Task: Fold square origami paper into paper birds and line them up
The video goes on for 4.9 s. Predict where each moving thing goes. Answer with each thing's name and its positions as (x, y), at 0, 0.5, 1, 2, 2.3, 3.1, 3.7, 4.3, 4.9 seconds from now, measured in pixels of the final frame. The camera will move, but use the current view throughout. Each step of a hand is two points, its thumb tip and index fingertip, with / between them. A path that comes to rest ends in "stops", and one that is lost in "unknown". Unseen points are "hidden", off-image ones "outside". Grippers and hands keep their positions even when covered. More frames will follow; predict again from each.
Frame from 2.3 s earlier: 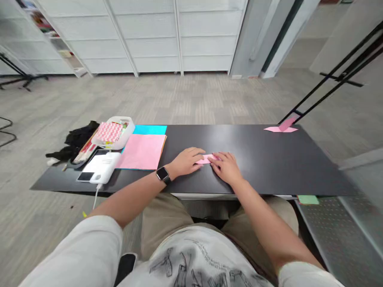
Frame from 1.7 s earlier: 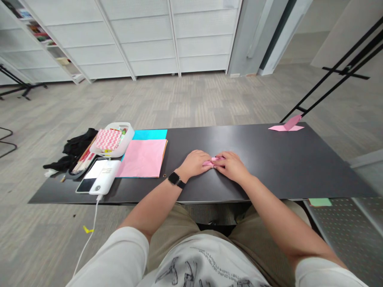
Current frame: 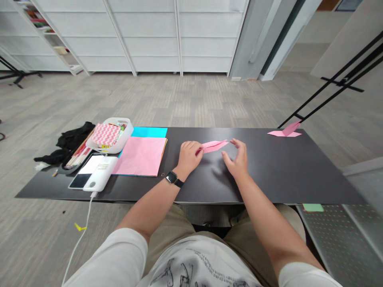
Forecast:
pink origami paper bird: (212, 147) (196, 142) (199, 143) (200, 145) (200, 146) (200, 148) (201, 151) (200, 153) (203, 150)
left hand: (202, 150)/(202, 151) (196, 144)/(195, 143) (199, 147)/(199, 146) (204, 149)/(205, 147) (204, 149)/(204, 149) (203, 146)/(201, 148) (201, 145)/(201, 150) (199, 143)/(197, 149) (202, 145)/(201, 150)
right hand: (224, 152)/(231, 140) (198, 148)/(197, 144) (205, 148)/(201, 145) (207, 148)/(206, 149) (208, 147)/(206, 148) (204, 150)/(206, 152) (203, 149)/(206, 154) (201, 151)/(206, 158) (204, 147)/(207, 152)

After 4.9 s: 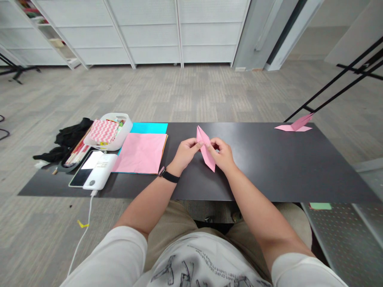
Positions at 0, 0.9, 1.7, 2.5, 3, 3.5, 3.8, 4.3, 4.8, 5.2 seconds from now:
pink origami paper bird: (205, 147) (204, 152) (208, 152) (209, 155) (206, 153) (206, 152) (206, 153) (205, 152) (207, 146) (206, 143)
left hand: (205, 142)/(203, 147) (201, 141)/(200, 146) (204, 153)/(211, 154) (204, 156)/(209, 156) (203, 153)/(203, 153) (205, 150)/(200, 152) (204, 150)/(200, 149) (204, 151)/(200, 145) (207, 146)/(203, 147) (205, 145)/(199, 149)
right hand: (206, 144)/(209, 149) (204, 148)/(208, 152) (211, 147)/(211, 145) (215, 151)/(209, 150) (209, 153)/(209, 154) (209, 150)/(209, 153) (210, 150)/(210, 151) (210, 148)/(210, 146) (211, 143)/(213, 137) (207, 145)/(210, 148)

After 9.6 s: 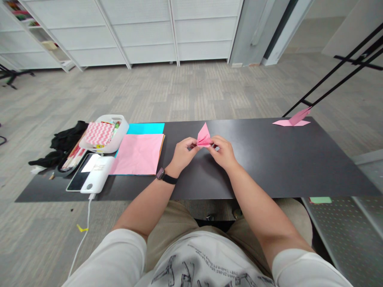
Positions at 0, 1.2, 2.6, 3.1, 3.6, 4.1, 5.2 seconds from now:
pink origami paper bird: (204, 139) (206, 148) (203, 153) (203, 152) (202, 152) (202, 152) (204, 158)
left hand: (201, 146)/(200, 147) (196, 141)/(201, 142) (200, 153)/(199, 151) (201, 153)/(199, 152) (200, 151)/(198, 151) (200, 148)/(199, 149) (206, 153)/(201, 156)
right hand: (207, 145)/(205, 147) (208, 145)/(207, 148) (205, 153)/(206, 152) (205, 153)/(206, 151) (204, 154)/(206, 152) (207, 145)/(206, 143) (209, 145)/(208, 141)

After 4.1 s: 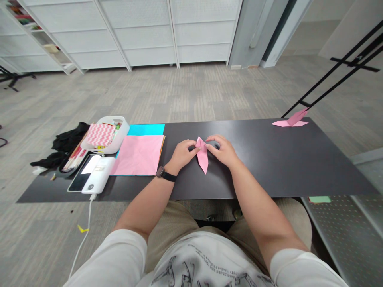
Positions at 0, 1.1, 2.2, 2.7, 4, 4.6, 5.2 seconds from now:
right hand: (207, 146)/(206, 143) (208, 146)/(208, 141) (210, 145)/(207, 146) (208, 144)/(209, 146) (208, 145)/(208, 148) (205, 148)/(209, 151) (202, 154)/(205, 156)

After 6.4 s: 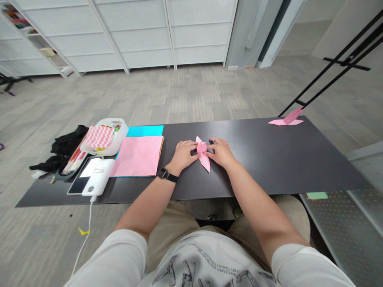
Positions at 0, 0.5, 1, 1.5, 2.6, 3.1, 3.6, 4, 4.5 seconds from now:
pink origami paper bird: (202, 152) (202, 153) (202, 153) (203, 155) (306, 137) (292, 131) (292, 127) stops
left hand: (201, 156)/(201, 149) (202, 159)/(203, 149) (203, 160)/(201, 145) (204, 161)/(202, 146) (201, 142)/(200, 133) stops
right hand: (204, 153)/(203, 151) (205, 154)/(205, 152) (205, 155)/(204, 151) (207, 154)/(205, 152) (312, 141)/(311, 141) (294, 134)/(294, 135) (293, 131)/(293, 132) stops

